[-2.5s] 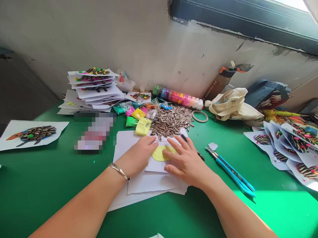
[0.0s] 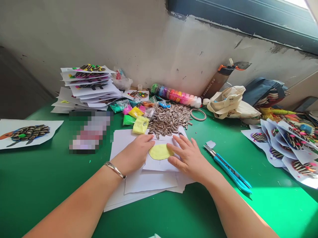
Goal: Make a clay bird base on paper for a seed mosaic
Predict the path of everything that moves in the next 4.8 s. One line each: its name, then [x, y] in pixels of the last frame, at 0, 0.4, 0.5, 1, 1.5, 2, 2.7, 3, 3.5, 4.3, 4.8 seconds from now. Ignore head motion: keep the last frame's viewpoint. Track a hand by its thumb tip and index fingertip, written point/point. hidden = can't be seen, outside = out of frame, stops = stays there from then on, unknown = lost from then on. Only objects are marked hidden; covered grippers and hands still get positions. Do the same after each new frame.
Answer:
right hand: [169, 157]/[166, 145] [172, 157]/[169, 149] [172, 157]/[169, 149] [175, 158]/[172, 150] [175, 167]/[172, 157] [175, 168]/[171, 160] [163, 169]/[161, 152] [163, 166]/[161, 151] [164, 164]/[163, 150] [152, 172]/[150, 150] [151, 168]/[151, 146]

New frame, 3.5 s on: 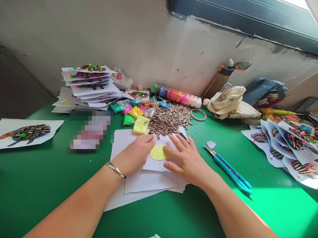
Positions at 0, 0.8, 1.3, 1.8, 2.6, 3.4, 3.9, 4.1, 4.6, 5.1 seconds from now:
right hand: [165, 164]/[163, 150] [152, 172]/[151, 150] [151, 167]/[152, 146] [153, 164]/[154, 145] [153, 166]/[152, 148] [151, 171]/[149, 151] [150, 171]/[149, 150] [150, 171]/[149, 150] [151, 169]/[150, 147] [151, 168]/[152, 145]

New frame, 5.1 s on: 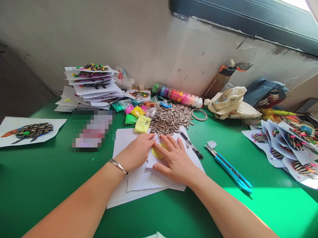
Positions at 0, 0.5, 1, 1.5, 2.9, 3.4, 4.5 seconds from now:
right hand: [153, 167]/[153, 144] [158, 161]/[159, 142] [163, 157]/[164, 144] [166, 155]/[167, 148] [178, 157]/[170, 156] [174, 165]/[165, 160] [172, 167]/[166, 160]

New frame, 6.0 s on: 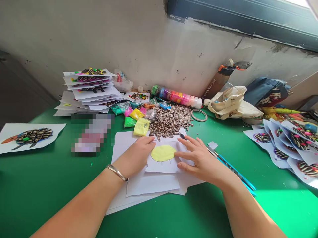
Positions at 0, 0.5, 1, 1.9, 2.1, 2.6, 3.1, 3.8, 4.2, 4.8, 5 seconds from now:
left hand: [143, 151]/[156, 145] [144, 149]/[156, 146] [143, 152]/[156, 148] [144, 152]/[157, 146] [145, 152]/[158, 146] [146, 151]/[157, 146] [145, 151]/[157, 146] [145, 144]/[156, 141] [145, 141]/[154, 138] [143, 136]/[146, 131] [140, 135]/[145, 132]
right hand: [179, 164]/[174, 157] [171, 164]/[168, 146] [161, 164]/[161, 149] [156, 173]/[154, 156] [156, 173]/[154, 155] [156, 174]/[152, 155] [158, 176]/[154, 157] [162, 170]/[157, 156] [162, 169]/[157, 158] [166, 163]/[161, 154] [169, 159]/[163, 151]

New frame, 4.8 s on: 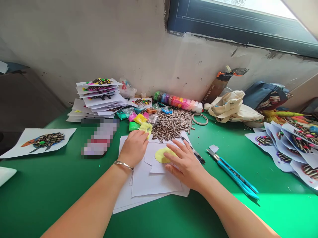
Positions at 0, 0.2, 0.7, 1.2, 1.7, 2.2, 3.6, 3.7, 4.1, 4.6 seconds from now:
magenta clay in clear plastic bag: [153, 118] [153, 118] [153, 118] [148, 115] [151, 129] [153, 145] [154, 147] [154, 147] [154, 144] [150, 144]
left hand: [147, 140]/[149, 135] [144, 138]/[148, 136] [142, 138]/[146, 135] [142, 138]/[146, 136] [144, 129]/[144, 125] [156, 137]/[152, 144] [164, 145]/[156, 150] [164, 145]/[156, 149] [162, 146]/[162, 140] [160, 140]/[155, 144]
right hand: [168, 165]/[164, 156] [172, 161]/[166, 153] [162, 120]/[159, 123] [150, 116]/[148, 112] [159, 128]/[155, 125] [165, 140]/[160, 152] [161, 148]/[160, 157] [162, 147]/[160, 155] [164, 146]/[162, 154] [164, 145]/[161, 155]

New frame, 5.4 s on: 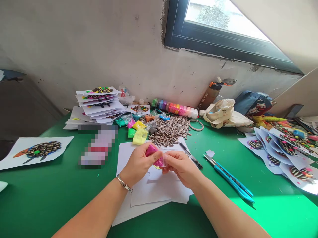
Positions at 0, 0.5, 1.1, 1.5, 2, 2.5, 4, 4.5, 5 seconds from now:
magenta clay in clear plastic bag: [155, 155] [158, 160] [158, 160] [156, 159] [157, 159] [156, 158] [151, 148] [142, 139] [145, 143]
left hand: [163, 151]/[156, 156] [166, 157]/[157, 162] [165, 154]/[157, 163] [163, 154]/[155, 161] [166, 157]/[158, 160] [165, 156]/[158, 159] [157, 143]/[153, 147] [147, 140]/[137, 124] [169, 158]/[171, 155]
right hand: [163, 155]/[161, 165] [162, 159]/[164, 170] [160, 161]/[162, 168] [162, 163]/[164, 169] [161, 167]/[162, 169] [161, 167]/[161, 170] [165, 156]/[161, 153] [166, 153]/[162, 154] [163, 156]/[161, 148]

